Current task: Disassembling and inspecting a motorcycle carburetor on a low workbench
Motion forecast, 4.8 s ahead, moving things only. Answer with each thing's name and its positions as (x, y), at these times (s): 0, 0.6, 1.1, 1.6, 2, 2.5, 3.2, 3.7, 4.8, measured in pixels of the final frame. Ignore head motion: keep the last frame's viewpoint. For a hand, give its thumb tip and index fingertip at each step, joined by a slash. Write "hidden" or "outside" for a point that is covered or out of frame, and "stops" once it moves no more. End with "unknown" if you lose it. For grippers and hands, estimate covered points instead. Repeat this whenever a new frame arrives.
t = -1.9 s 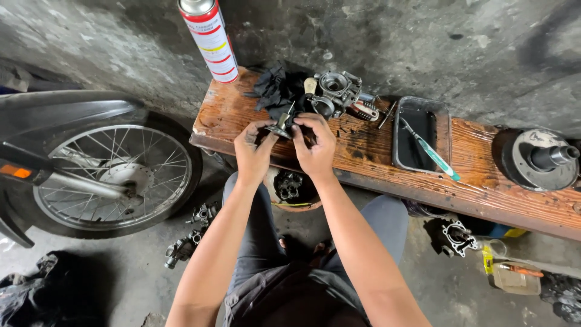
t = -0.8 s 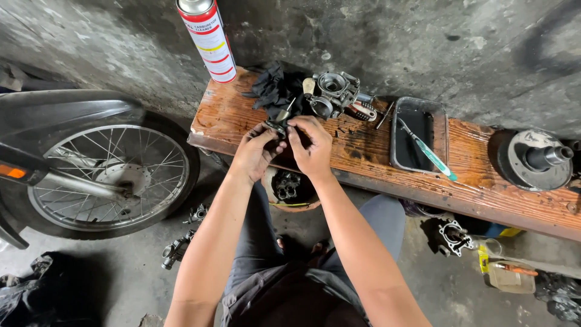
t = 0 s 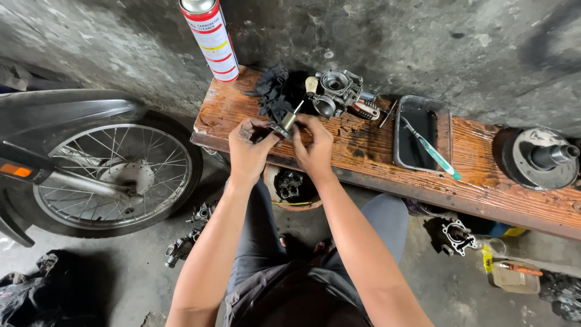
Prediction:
carburetor slide with black diaphragm and needle: (285, 125) (317, 143) (334, 151) (340, 156) (333, 138) (278, 121) (223, 105) stops
metal carburetor body: (334, 91) (334, 91) (338, 91) (340, 95) (289, 89) (204, 131) (178, 150) (235, 137) (229, 137)
black cleaning rag: (274, 92) (274, 92) (274, 92) (274, 92) (274, 92) (274, 92) (274, 92) (274, 92) (280, 106)
left hand: (275, 131)/(269, 128) (305, 145)/(306, 138) (340, 103)/(314, 59) (347, 120)/(328, 81) (307, 110)/(270, 79) (216, 144)/(176, 132) (193, 160)/(152, 152) (252, 148)/(216, 126) (248, 146)/(209, 132)
right hand: (294, 125)/(293, 118) (323, 149)/(327, 145) (341, 155)/(344, 150) (348, 152)/(345, 152) (338, 149)/(342, 148) (283, 131)/(288, 127) (233, 116)/(233, 111) (283, 150)/(289, 129) (290, 102)/(285, 100)

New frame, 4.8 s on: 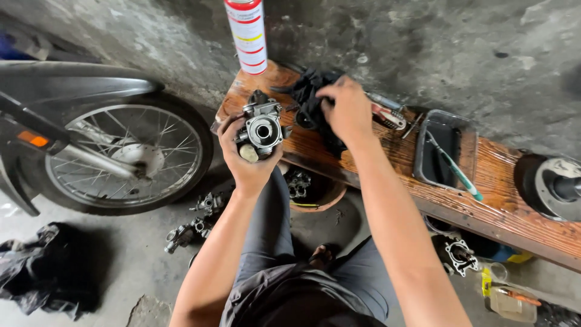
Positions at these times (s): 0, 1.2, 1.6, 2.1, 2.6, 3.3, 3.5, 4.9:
metal carburetor body: (261, 130) (293, 128) (293, 136) (288, 131) (295, 130) (304, 131) (305, 131) (308, 128)
black cleaning rag: (316, 104) (337, 105) (330, 102) (334, 99) (398, 69) (329, 149) (324, 148) (316, 170)
left hand: (278, 141)/(243, 122) (305, 135)/(280, 116) (303, 149)/(277, 126) (298, 143)/(268, 123) (304, 144)/(280, 119) (313, 141)/(299, 117) (317, 143)/(298, 116) (311, 143)/(303, 120)
right hand: (323, 102)/(318, 99) (364, 81)/(367, 78) (357, 96)/(357, 79) (357, 89)/(359, 84) (446, 49)/(453, 44) (323, 133)/(321, 128) (322, 135)/(322, 131) (319, 149)/(316, 146)

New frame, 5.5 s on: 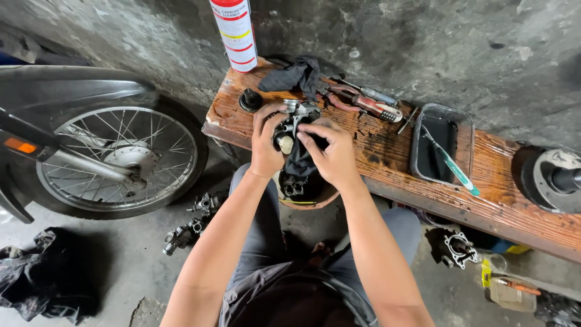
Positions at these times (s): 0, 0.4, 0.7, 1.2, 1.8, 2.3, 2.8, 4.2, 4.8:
black cleaning rag: (304, 154) (314, 152) (314, 147) (323, 142) (315, 141) (312, 144) (310, 147) (355, 71) (278, 69)
left hand: (299, 132)/(288, 116) (302, 141)/(287, 115) (300, 138)/(287, 110) (302, 139)/(291, 114) (303, 142)/(292, 114) (306, 144)/(291, 114) (305, 144)/(293, 114) (301, 141)/(288, 109) (306, 141)/(291, 111)
right hand: (301, 135)/(298, 129) (309, 130)/(302, 132) (305, 134)/(310, 128) (323, 112)/(324, 111) (303, 128)/(303, 124) (310, 140)/(306, 131) (310, 138)/(306, 130) (357, 65)/(353, 50) (270, 71)/(268, 53)

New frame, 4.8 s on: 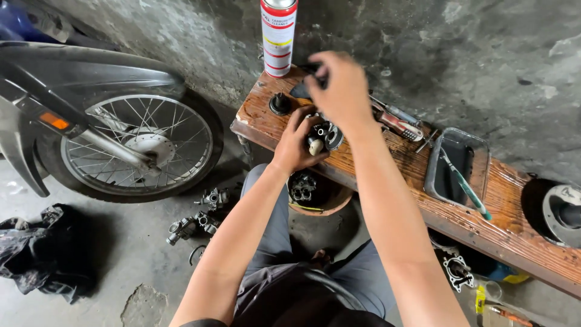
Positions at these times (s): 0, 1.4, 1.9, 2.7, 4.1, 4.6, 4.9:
carburetor slide with black diaphragm and needle: (281, 104) (363, 154) (352, 161) (365, 156) (347, 139) (340, 140) (338, 140)
black cleaning rag: (316, 80) (345, 88) stops
right hand: (309, 81)/(311, 64) (378, 140)/(377, 146) (355, 150)/(356, 154) (359, 154)/(360, 142) (327, 140)/(347, 128) (345, 140)/(349, 131) (348, 134)/(351, 136)

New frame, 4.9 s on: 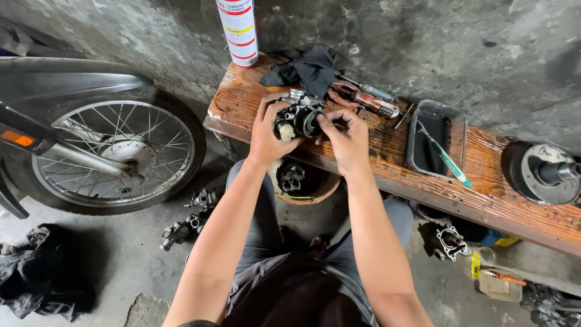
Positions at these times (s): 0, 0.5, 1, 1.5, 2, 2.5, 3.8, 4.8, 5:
carburetor slide with black diaphragm and needle: (311, 123) (316, 123) (326, 123) (329, 128) (324, 133) (323, 125) (343, 122) hidden hidden
metal carburetor body: (299, 115) (305, 121) (320, 124) (322, 127) (321, 130) (321, 125) (342, 121) (324, 122) (325, 121)
long metal coil spring: hidden hidden hidden hidden hidden hidden (428, 87) (342, 130) (342, 127)
left hand: (304, 133)/(290, 106) (320, 135)/(295, 112) (334, 134)/(305, 119) (327, 148)/(310, 119) (318, 126)/(315, 121) (313, 113)/(312, 114) (336, 117)/(330, 113) (325, 115)/(320, 117) (324, 112)/(320, 114)
right hand: (320, 115)/(324, 117) (324, 117)/(332, 129) (320, 123)/(346, 114) (325, 126)/(344, 112) (338, 128)/(337, 123) (326, 130)/(335, 111) (425, 92)/(429, 85) (337, 133)/(340, 121) (334, 133)/(344, 112)

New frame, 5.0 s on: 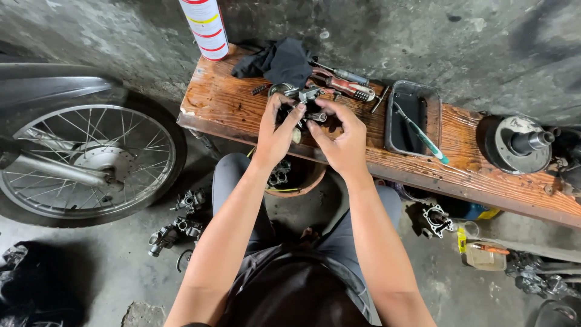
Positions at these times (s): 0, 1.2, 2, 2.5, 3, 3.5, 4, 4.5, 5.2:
metal carburetor body: (300, 112) (261, 102) (328, 81) (344, 76) (350, 77) (348, 76) (340, 82) stops
long metal coil spring: (317, 116) (263, 96) (333, 61) (350, 54) (356, 46) (356, 45) (347, 52) stops
round metal carburetor top cap: (281, 91) (303, 102) (346, 118) (356, 121) (353, 120) (350, 120) (296, 123) (251, 93) (250, 94)
left hand: (299, 102)/(295, 105) (244, 90)/(244, 97) (319, 61)/(312, 70) (340, 57)/(329, 67) (350, 49)/(334, 61) (332, 73)/(324, 72) (299, 120)/(303, 102) (239, 88)/(247, 82) (234, 96)/(245, 77)
right hand: (309, 123)/(317, 101) (307, 110)/(307, 111) (342, 114)/(341, 115) (363, 116)/(359, 113) (358, 113)/(352, 109) (357, 118)/(349, 112) (303, 128)/(304, 130) (281, 104)/(290, 80) (294, 110)/(287, 92)

